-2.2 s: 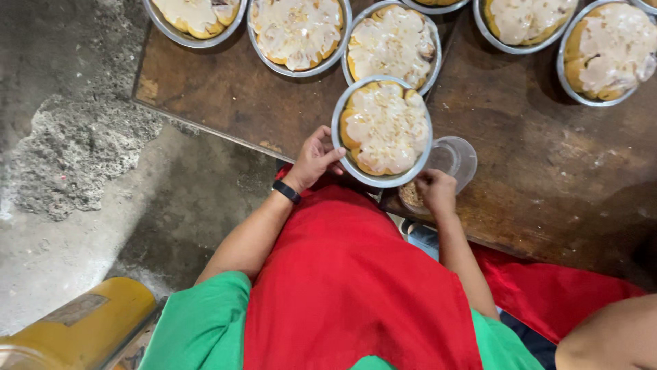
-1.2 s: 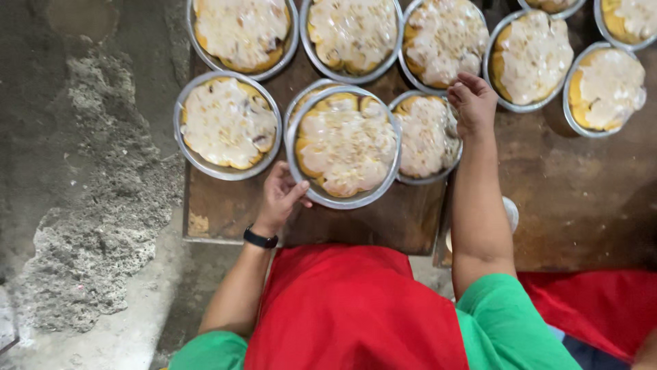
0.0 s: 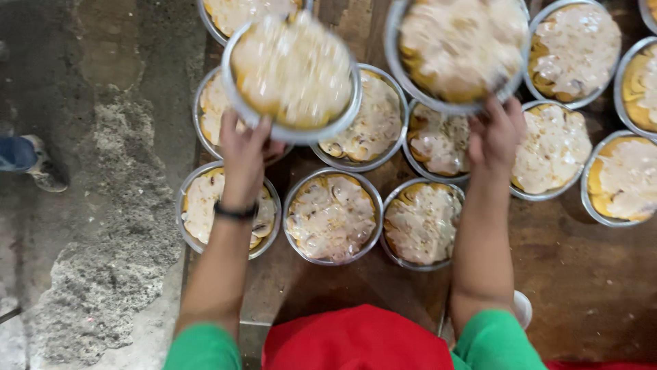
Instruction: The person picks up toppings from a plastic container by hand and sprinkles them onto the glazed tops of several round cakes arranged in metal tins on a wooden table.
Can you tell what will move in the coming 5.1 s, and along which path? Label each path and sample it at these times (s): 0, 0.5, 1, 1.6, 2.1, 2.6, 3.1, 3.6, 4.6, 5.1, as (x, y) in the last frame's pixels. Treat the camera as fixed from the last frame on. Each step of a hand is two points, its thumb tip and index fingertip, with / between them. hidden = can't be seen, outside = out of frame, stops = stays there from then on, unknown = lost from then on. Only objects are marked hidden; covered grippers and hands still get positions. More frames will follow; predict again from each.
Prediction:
glazed cake in round metal tin: (292, 77) (383, 13) (389, 95) stops
glazed cake in round metal tin: (458, 43) (542, 189) (638, 235) outside outside outside stops
left hand: (269, 120)/(256, 107) (340, 27)/(333, 16) (334, 227)/(346, 211) (290, 295)/(260, 260) (300, 298)/(265, 256) (299, 268)/(289, 241) (283, 289)/(283, 284) (270, 277)/(259, 262) (254, 359)/(251, 363) (303, 333)/(309, 313)
right hand: (490, 96)/(494, 98) (535, 245)/(540, 244) (580, 280)/(586, 278) outside outside (581, 287)/(584, 283) (463, 313)/(464, 306) (449, 307)/(456, 299) (471, 313)/(464, 300) (461, 289)/(461, 278)

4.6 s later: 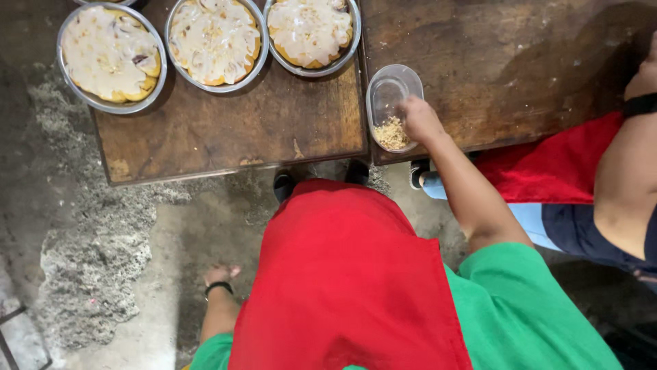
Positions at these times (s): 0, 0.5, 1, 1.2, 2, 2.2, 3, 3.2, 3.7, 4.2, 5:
left hand: (231, 250)/(232, 258) (252, 187)/(256, 173) (349, 133)/(345, 109) (347, 134)/(343, 107) (243, 164)/(230, 149) (240, 176)/(215, 156) (243, 171)/(215, 142) (242, 171)/(213, 145) (243, 169)/(216, 145) (239, 169)/(214, 146) (238, 166)/(208, 136)
right hand: (405, 119)/(395, 111) (395, 110)/(392, 101) (367, 123)/(368, 117) (359, 120)/(362, 114) (379, 126)/(377, 122) (383, 124)/(380, 120) (383, 123)/(379, 117) (381, 119)/(386, 108) (381, 128)/(382, 118) (380, 123)/(380, 116) (372, 130)/(376, 122)

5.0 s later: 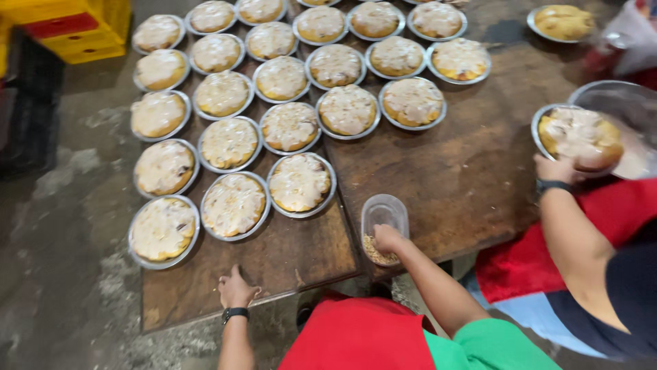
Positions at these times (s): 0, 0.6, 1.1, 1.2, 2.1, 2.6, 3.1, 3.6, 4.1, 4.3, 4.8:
left hand: (259, 291)/(235, 266) (264, 283)/(241, 258) (278, 281)/(252, 263) (279, 282)/(252, 261) (261, 281)/(234, 251) (265, 281)/(239, 251) (263, 283)/(237, 256) (260, 284)/(233, 254) (257, 288)/(232, 260) (257, 287)/(233, 262) (257, 280)/(235, 263)
right hand: (374, 241)/(377, 235) (381, 228)/(381, 223) (384, 230)/(384, 222) (384, 232)/(384, 223) (379, 245)/(377, 236) (369, 233)/(368, 227) (373, 235)/(371, 231) (369, 237)/(368, 235) (365, 239)/(364, 236) (364, 234)/(362, 233) (372, 231)/(373, 229)

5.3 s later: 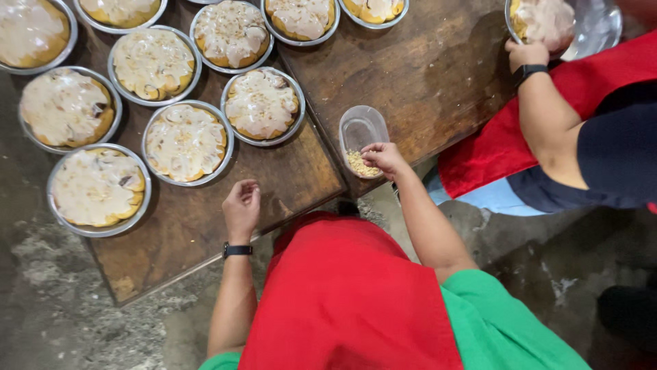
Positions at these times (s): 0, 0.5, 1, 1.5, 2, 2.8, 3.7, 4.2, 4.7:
glazed cake in round metal tin: (540, 23) (540, 23) (540, 23) (540, 23) (540, 23) (540, 23) (366, 92) (354, 121) (355, 121)
left hand: (255, 188)/(253, 182) (271, 186)/(269, 181) (270, 207)/(268, 201) (260, 213)/(259, 211) (289, 176)/(288, 170) (349, 134)/(342, 131) (341, 122)/(334, 113) (326, 153)/(319, 143) (327, 154)/(320, 146)
right hand: (363, 155)/(362, 152) (359, 151)/(357, 149) (356, 152)/(354, 151) (364, 151)/(364, 148) (374, 155)/(372, 155) (407, 150)/(402, 150) (359, 57)/(356, 52) (341, 90)/(336, 88) (374, 106)/(366, 103)

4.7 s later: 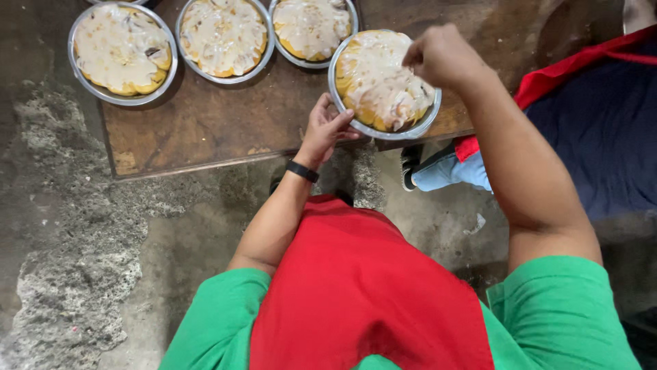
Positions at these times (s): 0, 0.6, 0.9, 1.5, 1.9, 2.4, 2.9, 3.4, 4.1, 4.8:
glazed cake in round metal tin: (385, 84) (382, 87) (399, 89) (352, 90) (345, 102) (348, 103) (337, 98) (313, 88) (328, 100) (296, 100)
left hand: (350, 109)/(344, 100) (355, 126)/(346, 117) (367, 131)/(358, 121) (339, 140)/(325, 131) (334, 148)/(321, 144) (334, 141)/(324, 135) (317, 138)/(308, 134) (291, 131)/(282, 125) (300, 141)/(291, 128) (277, 142)/(268, 133)
right hand: (412, 67)/(404, 63) (409, 57)/(393, 61) (434, 29)/(413, 31) (429, 82)/(422, 70) (409, 88)/(406, 84) (370, 73)/(367, 71) (344, 95)/(336, 90) (353, 59)/(345, 58) (331, 45)/(322, 39) (386, 2)/outside

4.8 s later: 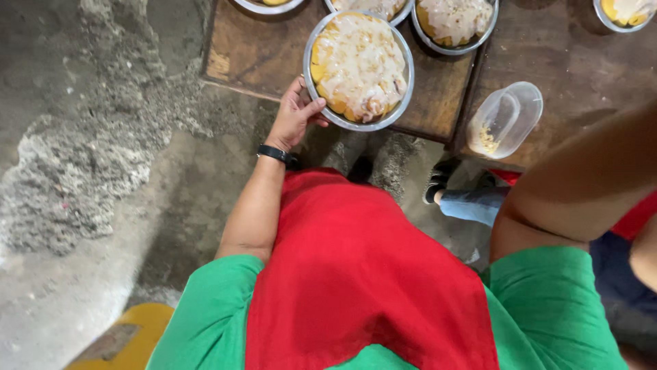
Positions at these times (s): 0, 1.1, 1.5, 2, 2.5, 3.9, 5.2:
glazed cake in round metal tin: (358, 70) (303, 66) stops
clear plastic container of chopped nuts: (504, 120) (496, 131) (490, 123) (487, 120) (476, 125) (485, 128) (485, 128)
left hand: (323, 101)/(318, 89) (333, 147)/(331, 141) (450, 140)/(445, 131) (452, 135)/(449, 127) (444, 137)/(442, 129) (411, 133)/(421, 106) (395, 137)/(410, 103)
right hand: (509, 21)/(507, 15) (493, 124)/(488, 116) (481, 143)/(475, 136) (464, 134)/(467, 123) (457, 144)/(456, 140) (453, 141)/(454, 136) (451, 141)/(452, 135)

